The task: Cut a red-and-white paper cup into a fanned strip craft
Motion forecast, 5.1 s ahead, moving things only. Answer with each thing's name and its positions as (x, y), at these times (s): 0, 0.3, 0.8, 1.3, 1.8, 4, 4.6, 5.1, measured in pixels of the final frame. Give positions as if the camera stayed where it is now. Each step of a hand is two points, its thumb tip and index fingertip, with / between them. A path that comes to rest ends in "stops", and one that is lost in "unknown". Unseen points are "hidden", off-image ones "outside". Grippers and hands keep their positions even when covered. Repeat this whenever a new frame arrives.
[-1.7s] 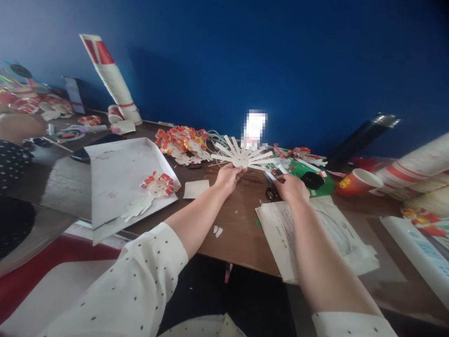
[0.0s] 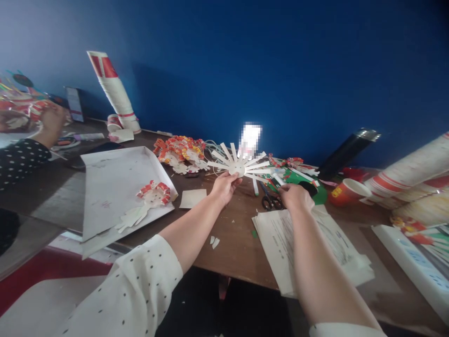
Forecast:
black and silver pen: (281, 187) (283, 187) (301, 172) (273, 188) (269, 197) (266, 190) (263, 191) (262, 192)
left hand: (238, 173)/(236, 170) (239, 173)/(237, 171) (242, 173)/(240, 173) (243, 173)/(241, 174) (242, 174)/(242, 174) (245, 176)/(244, 175) stops
right hand: (279, 190)/(280, 189) (283, 186)/(284, 185) (302, 168)/(300, 171) (258, 176)/(265, 175) (261, 178)/(257, 168) (252, 180)/(254, 172) (248, 180)/(251, 178) (247, 181)/(250, 180)

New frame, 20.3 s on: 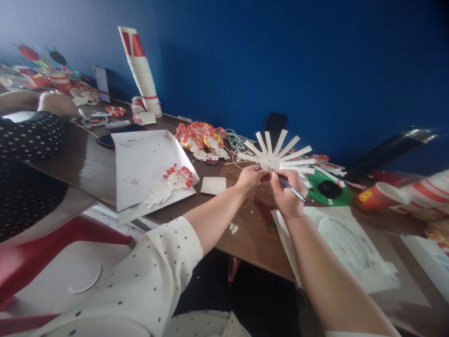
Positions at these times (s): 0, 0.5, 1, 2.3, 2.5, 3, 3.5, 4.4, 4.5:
black and silver pen: (291, 187) (291, 188) (291, 187) (327, 185) (327, 183) (339, 187) (324, 182) hidden hidden
left hand: (273, 167)/(273, 170) (273, 167)/(272, 169) (275, 167)/(272, 170) (268, 167)/(267, 169) (266, 168)/(267, 169) (265, 168)/(265, 169) stops
right hand: (274, 174)/(276, 173) (273, 174)/(276, 173) (273, 174)/(275, 173) (316, 167)/(318, 165) (319, 167)/(321, 164) (326, 170)/(329, 168) (313, 173)/(313, 168) (290, 190)/(287, 175) (290, 190)/(287, 175)

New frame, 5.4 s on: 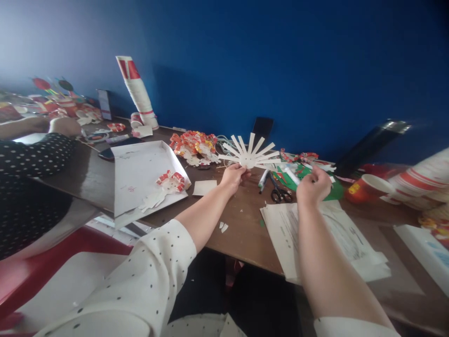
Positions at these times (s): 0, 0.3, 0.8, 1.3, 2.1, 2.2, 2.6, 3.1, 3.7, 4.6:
white fanned paper cup cutout: (249, 160) (248, 160) (240, 157) (237, 163) (233, 161) (233, 161) (236, 157) (248, 155) (252, 157) (255, 160)
small white paper body cutout: hidden (271, 164) (271, 164) (271, 164) (263, 147) (265, 147) (262, 148) (252, 175) (256, 173) (252, 174)
left hand: (248, 165)/(248, 166) (247, 166)/(247, 167) (239, 162)/(238, 161) (236, 166)/(232, 162) (234, 165)/(229, 164) (233, 165)/(229, 163) (237, 161)/(233, 162) (248, 162)/(244, 163) (251, 163)/(249, 164) (254, 164)/(252, 164)
right hand: (311, 177)/(313, 165) (314, 178)/(314, 172) (300, 177)/(297, 170) (283, 167)/(280, 165) (264, 157)/(267, 157) (266, 155)/(269, 156) (273, 157)/(272, 158) (250, 174)/(249, 176) (253, 174)/(252, 174) (252, 172)/(253, 171)

